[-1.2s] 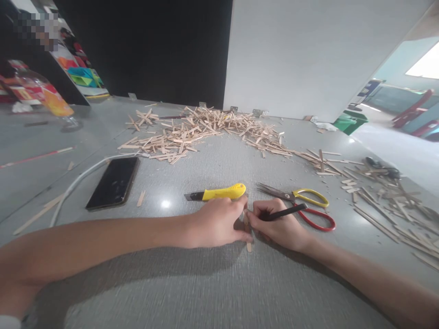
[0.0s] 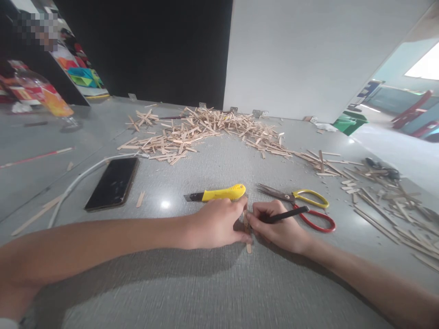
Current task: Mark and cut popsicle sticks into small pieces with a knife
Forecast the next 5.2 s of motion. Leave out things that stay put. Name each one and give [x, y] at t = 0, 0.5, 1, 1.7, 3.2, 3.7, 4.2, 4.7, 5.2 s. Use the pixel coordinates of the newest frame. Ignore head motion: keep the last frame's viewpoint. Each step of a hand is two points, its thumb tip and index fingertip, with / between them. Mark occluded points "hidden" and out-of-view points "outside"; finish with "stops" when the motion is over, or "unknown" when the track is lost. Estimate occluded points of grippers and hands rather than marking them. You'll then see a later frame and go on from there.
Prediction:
black pen: [283, 215] [282, 216] [282, 215] [286, 202] [287, 202] [287, 205] [287, 207] [286, 205] [261, 178]
wooden popsicle stick: [248, 229] [248, 230] [248, 229] [242, 219] [238, 232] [230, 242] [221, 241] [234, 240] [239, 244]
left hand: [253, 244]/[244, 216] [254, 244]/[244, 216] [254, 244]/[244, 217] [238, 206]/[244, 201] [222, 223]/[217, 230] [224, 222]/[226, 233] [221, 257]/[206, 236] [223, 217]/[225, 225] [225, 248]/[219, 252]
right hand: [248, 218]/[263, 230] [247, 218]/[264, 231] [250, 222]/[264, 231] [251, 202]/[266, 214] [247, 201]/[263, 215] [248, 200]/[256, 211] [246, 201]/[255, 212] [247, 200]/[254, 212] [254, 190]/[259, 206]

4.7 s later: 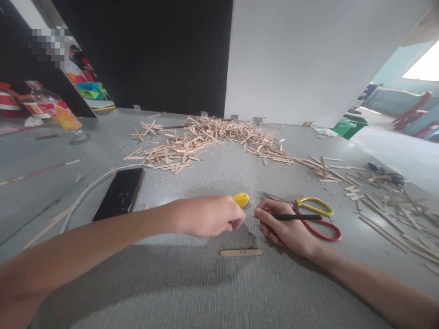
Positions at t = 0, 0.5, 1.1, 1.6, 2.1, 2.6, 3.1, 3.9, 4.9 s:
black pen: [291, 217] [264, 189] [266, 182] stops
yellow utility knife: [223, 206] [223, 206] [223, 206] [241, 194] [285, 190] [293, 192] [349, 248] [337, 250] [336, 255]
wooden popsicle stick: [241, 252] [245, 257] hidden hidden hidden hidden [250, 238] [273, 250] [274, 250]
left hand: [229, 229]/[231, 237] [232, 261]/[226, 265] [265, 266]/[257, 267] [267, 273]/[254, 265] [266, 272]/[255, 266] [259, 250]/[250, 250] [267, 271]/[262, 253] [262, 283]/[274, 255] [261, 286]/[275, 254]
right hand: [252, 211]/[259, 223] [259, 201]/[264, 216] [260, 210]/[243, 200] [265, 198]/[258, 196] [301, 170]/[294, 169] [267, 190]/[271, 191] [282, 224]/[273, 228] [277, 235]/[275, 243] [275, 236]/[272, 241]

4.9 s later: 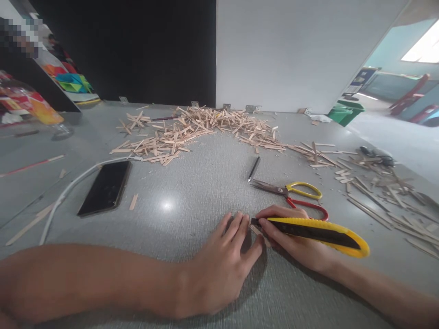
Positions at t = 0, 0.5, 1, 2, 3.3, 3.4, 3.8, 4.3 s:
yellow utility knife: [312, 232] [313, 235] [314, 240] [319, 247] [316, 241] [316, 241] [315, 245] [320, 250]
left hand: [246, 268]/[260, 237] [244, 267]/[261, 236] [251, 271]/[264, 240] [252, 270]/[266, 236] [254, 276]/[267, 236] [254, 276]/[267, 236] [254, 275]/[266, 235] [250, 268]/[261, 236]
right hand: [258, 220]/[256, 225] [258, 221]/[256, 227] [259, 223]/[256, 229] [260, 223]/[269, 242] [260, 221]/[260, 233] [259, 221]/[261, 233] [259, 222]/[264, 237] [261, 224]/[273, 243]

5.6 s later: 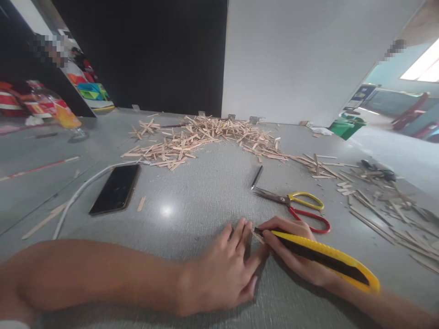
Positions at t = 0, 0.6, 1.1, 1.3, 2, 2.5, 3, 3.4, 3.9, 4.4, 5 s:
left hand: [259, 278]/[267, 238] [259, 278]/[266, 239] [259, 279]/[272, 243] [259, 280]/[274, 241] [261, 282]/[276, 241] [268, 300]/[274, 253] [269, 297]/[276, 246] [264, 288]/[277, 246] stops
right hand: [264, 232]/[260, 237] [262, 232]/[258, 237] [263, 232]/[259, 237] [263, 232]/[259, 238] [263, 231]/[259, 237] [262, 230]/[264, 246] [263, 230]/[274, 250] [265, 232]/[279, 251] [265, 230]/[262, 239] stops

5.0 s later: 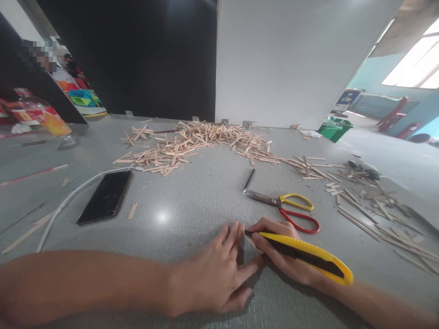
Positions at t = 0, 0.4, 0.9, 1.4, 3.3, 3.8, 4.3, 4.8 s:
yellow utility knife: [302, 252] [303, 251] [304, 255] [307, 250] [298, 241] [297, 240] [297, 242] [317, 250]
wooden popsicle stick: [252, 242] [252, 242] [251, 245] [243, 227] stops
left hand: [252, 293]/[269, 250] [252, 294]/[270, 249] [251, 291]/[267, 249] [229, 252]/[235, 254] unknown
right hand: [252, 234]/[251, 242] [252, 231]/[257, 246] [254, 232]/[268, 252] [256, 227]/[264, 249] [249, 223]/[252, 239] [250, 224]/[256, 241] [251, 227]/[252, 241] [268, 221]/[258, 225]

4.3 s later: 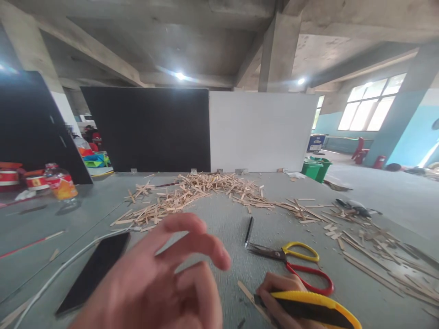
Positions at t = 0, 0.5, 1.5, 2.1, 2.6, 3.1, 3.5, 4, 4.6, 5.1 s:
yellow utility knife: [312, 309] [331, 317] outside outside outside outside outside [316, 302] stops
left hand: [185, 277]/[191, 237] [237, 279]/[239, 266] [258, 279]/[252, 292] [255, 281]/[254, 293] [254, 282]/[254, 294] [254, 283]/[254, 294] [254, 281]/[253, 294] [252, 276]/[252, 285] stops
right hand: [262, 293]/[266, 314] [275, 281]/[269, 289] [266, 312]/[258, 312] [270, 320]/[257, 317] [269, 319]/[258, 316] [270, 321]/[258, 317] [268, 310]/[260, 309] [268, 289]/[265, 287] [266, 291]/[262, 293] [266, 292]/[262, 293]

